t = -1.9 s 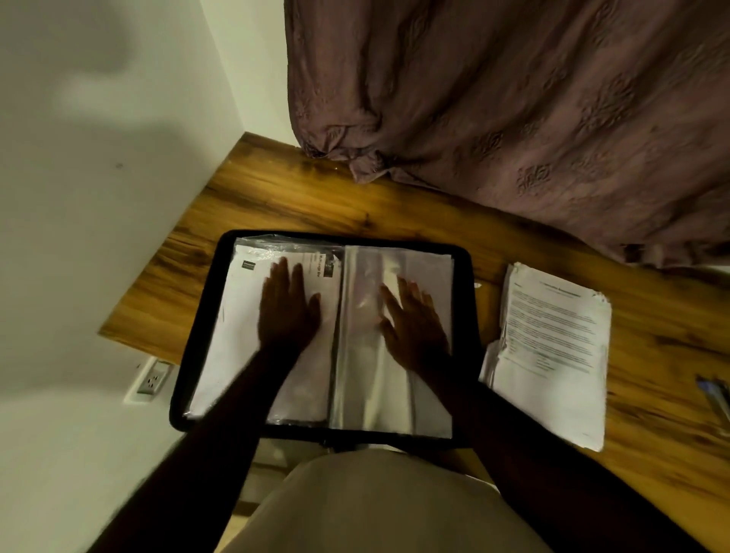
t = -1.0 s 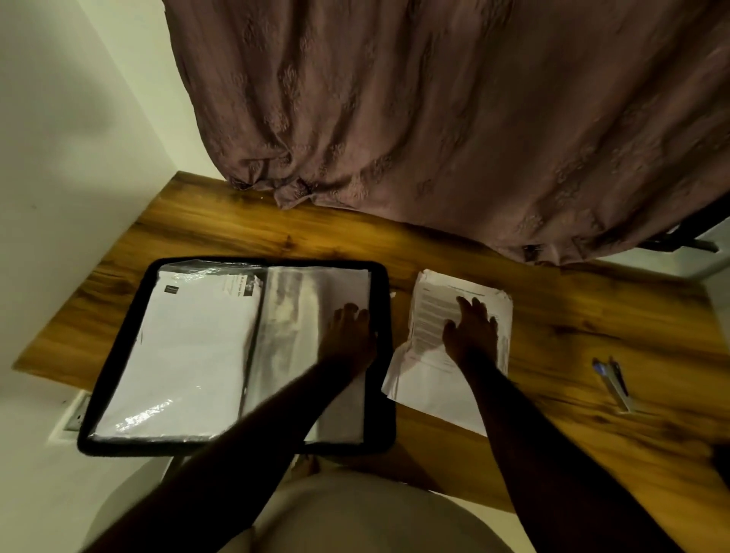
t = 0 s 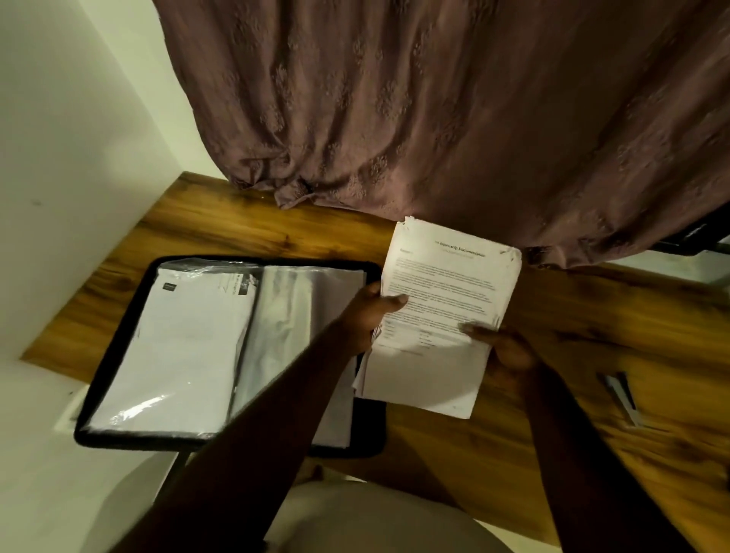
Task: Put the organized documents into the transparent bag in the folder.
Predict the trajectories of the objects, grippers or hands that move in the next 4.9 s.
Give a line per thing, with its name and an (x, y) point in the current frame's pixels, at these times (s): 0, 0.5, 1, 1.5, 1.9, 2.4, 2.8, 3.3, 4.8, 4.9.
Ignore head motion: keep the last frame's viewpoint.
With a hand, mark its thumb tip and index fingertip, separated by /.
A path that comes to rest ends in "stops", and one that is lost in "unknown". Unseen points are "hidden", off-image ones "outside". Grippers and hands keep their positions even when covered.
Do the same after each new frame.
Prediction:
stack of printed documents: (439, 318) (386, 261) (373, 229) (346, 180) (324, 159) (313, 149) (308, 173) (313, 188) (326, 205) (326, 206)
clear plastic sleeve: (294, 342) (299, 357) (308, 363) (307, 359) (306, 361) (303, 359) (304, 358) (303, 358) (303, 362) (303, 364)
left hand: (407, 304)/(412, 290) (302, 263)/(302, 264) (296, 292)/(299, 268) (297, 280)/(300, 259) (304, 286)/(313, 269) (331, 290)/(341, 261) (331, 295)/(335, 273) (333, 288)/(331, 285) (291, 277)/(281, 266) (287, 276)/(277, 265)
right hand: (461, 331)/(453, 311) (397, 275)/(403, 263) (386, 242)/(397, 236) (367, 207)/(378, 191) (351, 192)/(359, 177) (330, 188)/(341, 169) (329, 201)/(337, 184) (339, 210)/(344, 193) (338, 213)/(350, 209) (337, 215)/(350, 210)

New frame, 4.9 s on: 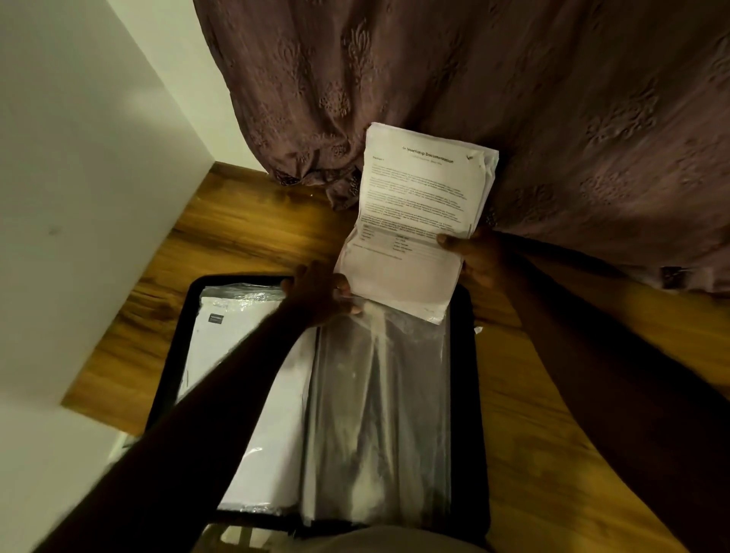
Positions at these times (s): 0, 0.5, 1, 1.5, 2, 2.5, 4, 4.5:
stack of printed documents: (414, 223) (410, 224) (404, 229) (411, 219) (406, 230) (410, 229) (385, 252) (388, 265)
left hand: (361, 309)/(346, 291) (350, 309)/(343, 299) (351, 294)/(337, 279) (344, 269)/(348, 259) (345, 278)/(345, 265) (340, 282)/(334, 245) (449, 306)/(433, 303) (453, 280)/(441, 273)
right hand: (432, 238)/(436, 221) (430, 241)/(427, 223) (423, 261)/(418, 237) (429, 259)/(420, 236) (422, 262)/(419, 242) (429, 261)/(421, 241) (415, 255)/(413, 240) (427, 264)/(427, 259)

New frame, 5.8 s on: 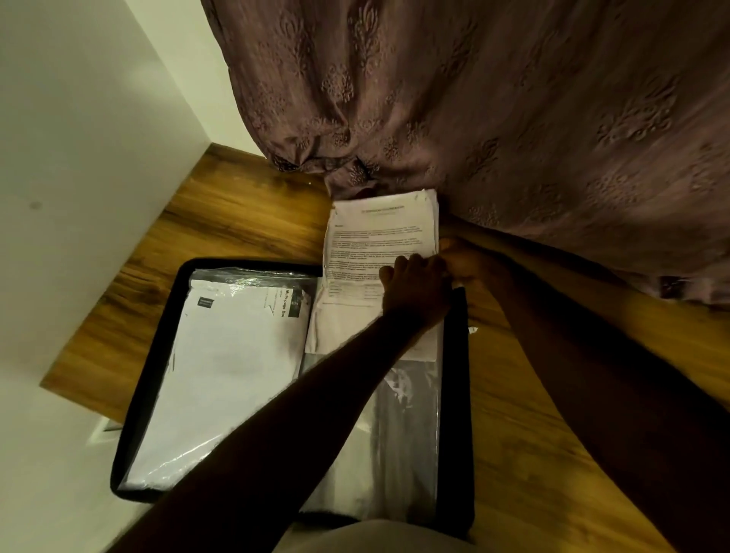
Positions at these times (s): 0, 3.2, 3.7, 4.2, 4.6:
stack of printed documents: (376, 276) (369, 394) (381, 396) stops
left hand: (455, 278)/(436, 269) (392, 267)/(387, 265) (376, 328)/(351, 290) (362, 375)/(354, 332) (215, 408)/(177, 388)

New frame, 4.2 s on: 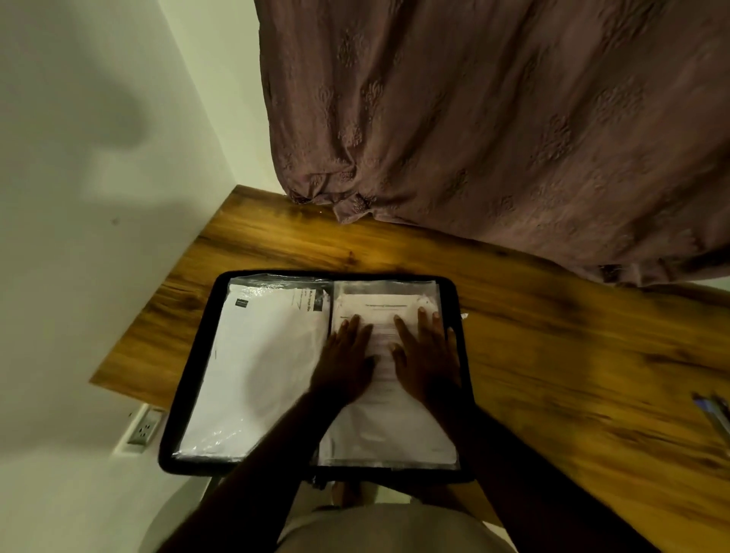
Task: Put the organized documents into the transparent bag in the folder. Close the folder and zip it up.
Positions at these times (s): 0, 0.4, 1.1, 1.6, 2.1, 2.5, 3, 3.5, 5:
black zip folder: (322, 372) (322, 372) (326, 388) (384, 385) (392, 379) (395, 381) (395, 381) (391, 383) (386, 381)
left hand: (375, 352)/(366, 319) (250, 389)/(215, 374) (202, 421)/(159, 438) (384, 456)/(371, 408) (446, 486)/(423, 424) (332, 468)/(321, 441) (282, 466)/(287, 458) (271, 478)/(280, 474) (277, 454)/(274, 463)
right hand: (396, 345)/(402, 320) (407, 362)/(421, 330) (429, 418)/(445, 382) (422, 429)/(430, 394) (453, 443)/(465, 408) (422, 477)/(416, 438) (316, 492)/(306, 483) (282, 476)/(277, 477) (303, 485)/(306, 503)

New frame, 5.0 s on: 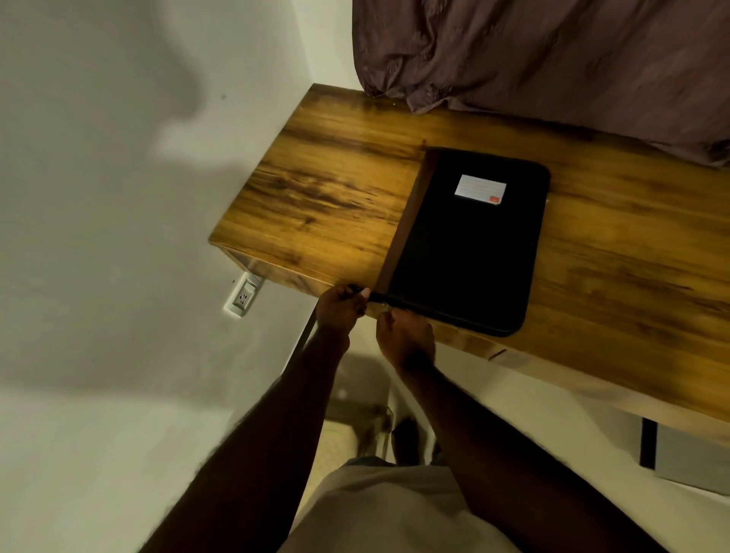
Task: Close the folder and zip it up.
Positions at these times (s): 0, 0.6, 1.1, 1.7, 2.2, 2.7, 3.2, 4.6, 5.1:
black zip folder: (464, 237) (468, 239) (455, 235) (453, 235) (456, 231) (454, 229) (453, 236) (420, 218) (419, 223)
left hand: (365, 293)/(363, 300) (384, 297)/(376, 305) (359, 281)/(350, 288) (355, 272)/(345, 281) (375, 272)/(347, 262) (493, 297)/(478, 264) (483, 306)/(473, 271) (475, 274)/(491, 245) (455, 284)/(483, 258)
right hand: (390, 310)/(391, 329) (390, 304)/(393, 320) (432, 324)/(432, 347) (490, 340)/(493, 349) (505, 327)/(502, 327) (528, 301)/(526, 313) (557, 218)/(553, 211) (540, 251)/(546, 255) (532, 202)/(535, 198)

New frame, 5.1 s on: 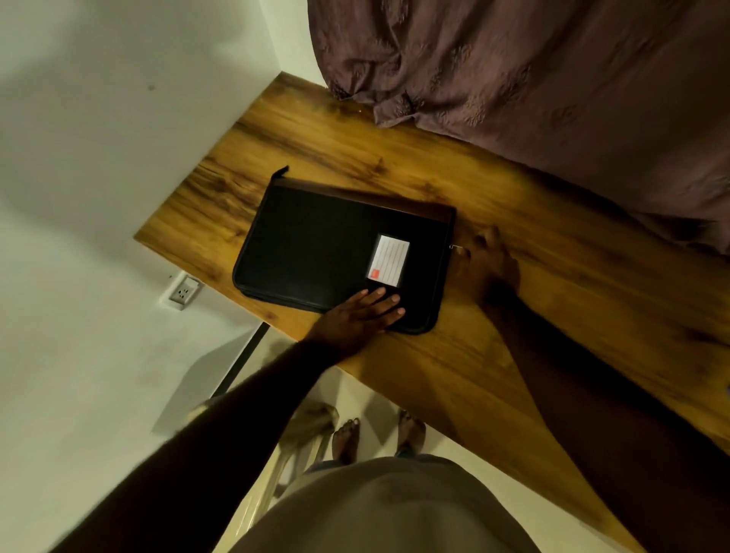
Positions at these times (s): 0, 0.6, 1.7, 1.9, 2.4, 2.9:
black zip folder: (348, 253) (346, 253) (380, 244) (369, 244) (259, 175) (242, 181)
left hand: (369, 328)/(399, 307) (368, 331)/(395, 304) (351, 202)/(326, 203) (332, 193)/(310, 206) (211, 139)/(194, 154) (222, 168)/(201, 161)
right hand: (464, 252)/(470, 247) (459, 221)/(461, 213) (420, 255)/(442, 274) (426, 242)/(428, 262) (302, 166)/(327, 174) (280, 183)/(317, 178)

